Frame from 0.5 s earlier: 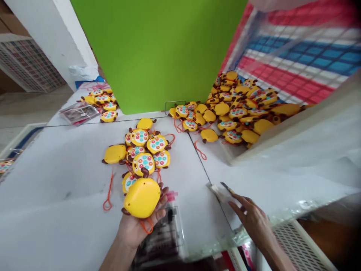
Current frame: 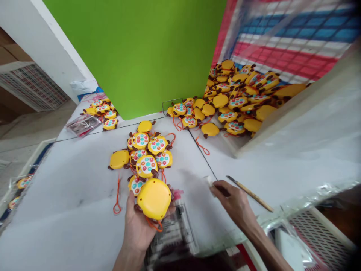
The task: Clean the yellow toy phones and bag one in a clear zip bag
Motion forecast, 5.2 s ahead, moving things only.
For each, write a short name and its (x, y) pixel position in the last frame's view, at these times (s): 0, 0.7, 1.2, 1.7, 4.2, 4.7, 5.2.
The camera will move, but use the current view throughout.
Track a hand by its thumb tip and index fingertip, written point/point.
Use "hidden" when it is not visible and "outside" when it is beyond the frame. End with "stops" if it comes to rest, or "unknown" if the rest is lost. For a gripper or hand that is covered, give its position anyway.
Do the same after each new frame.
yellow toy phone: (154, 199) (152, 202) (154, 205) (160, 226) hidden hidden (119, 143)
small white cleaning sponge: (210, 182) (166, 191) (156, 213) (157, 237) hidden hidden hidden
left hand: (136, 186)/(153, 180) (143, 196)/(150, 187) (142, 202)/(149, 192) (148, 219)/(154, 210) unknown
right hand: (209, 188)/(209, 189) (165, 198)/(171, 203) (162, 211)/(166, 216) (167, 240)/(167, 246) (215, 93)/(218, 91) (219, 87)/(220, 83) (173, 142)/(169, 135)

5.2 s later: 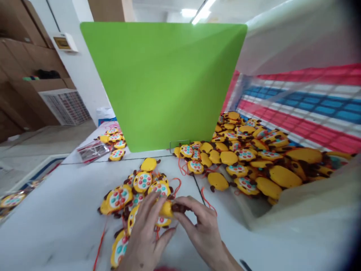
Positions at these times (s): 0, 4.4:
yellow toy phone: (164, 209) outside
left hand: (164, 220)/(164, 200) outside
right hand: (177, 210)/(174, 203) outside/(157, 269)

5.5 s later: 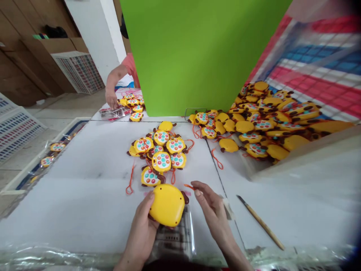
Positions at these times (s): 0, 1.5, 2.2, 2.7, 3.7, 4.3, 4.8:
yellow toy phone: (167, 205) (97, 207) (143, 198) (149, 200) (147, 197) (141, 204) (115, 161)
left hand: (154, 193)/(157, 189) (96, 199)/(101, 191) (148, 205)/(144, 192) (148, 203)/(149, 193) (139, 193)/(148, 188) (144, 195)/(145, 193) (113, 175)/(103, 172)
right hand: (195, 189)/(190, 185) (143, 204)/(140, 202) (156, 195)/(155, 189) (159, 196)/(158, 192) (157, 199)/(158, 190) (156, 203)/(155, 201) (177, 155)/(178, 143)

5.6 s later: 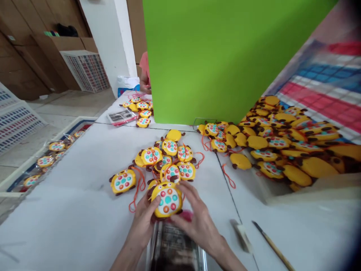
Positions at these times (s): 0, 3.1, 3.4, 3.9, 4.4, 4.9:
yellow toy phone: (167, 199) (137, 164) stops
yellow toy phone: (219, 145) (203, 171) (190, 201) (186, 210) (188, 219) (175, 219)
right hand: (174, 213)/(175, 187) (213, 176)/(212, 177) (203, 201)/(201, 202) (202, 207)/(199, 202) (195, 217)/(192, 214) (196, 213)/(185, 210)

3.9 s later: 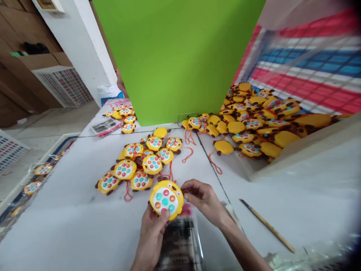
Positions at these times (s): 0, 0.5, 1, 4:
yellow toy phone: (166, 200) (170, 208) (160, 211) (131, 219)
yellow toy phone: (224, 147) (224, 147) (224, 147) (174, 207)
left hand: (168, 205)/(160, 194) (164, 203)/(160, 194) (160, 211)/(165, 211) (171, 204)/(168, 194)
right hand: (184, 195)/(181, 191) (178, 205)/(178, 204) (178, 201)/(171, 202) (181, 205)/(181, 204)

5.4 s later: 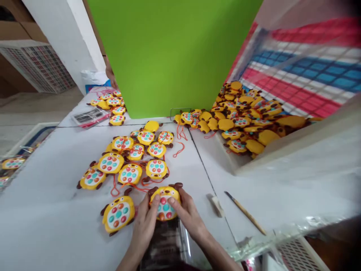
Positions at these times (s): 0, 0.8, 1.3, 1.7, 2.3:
yellow toy phone: (165, 203) (163, 203) (161, 203) (199, 162) (182, 178)
left hand: (158, 194)/(157, 188) (163, 207)/(156, 190) (155, 202)/(159, 195) (161, 203)/(169, 206) (163, 202)/(170, 204)
right hand: (169, 196)/(170, 193) (168, 202)/(168, 197) (169, 216)/(166, 186) (185, 173)/(203, 147) (185, 170)/(177, 168)

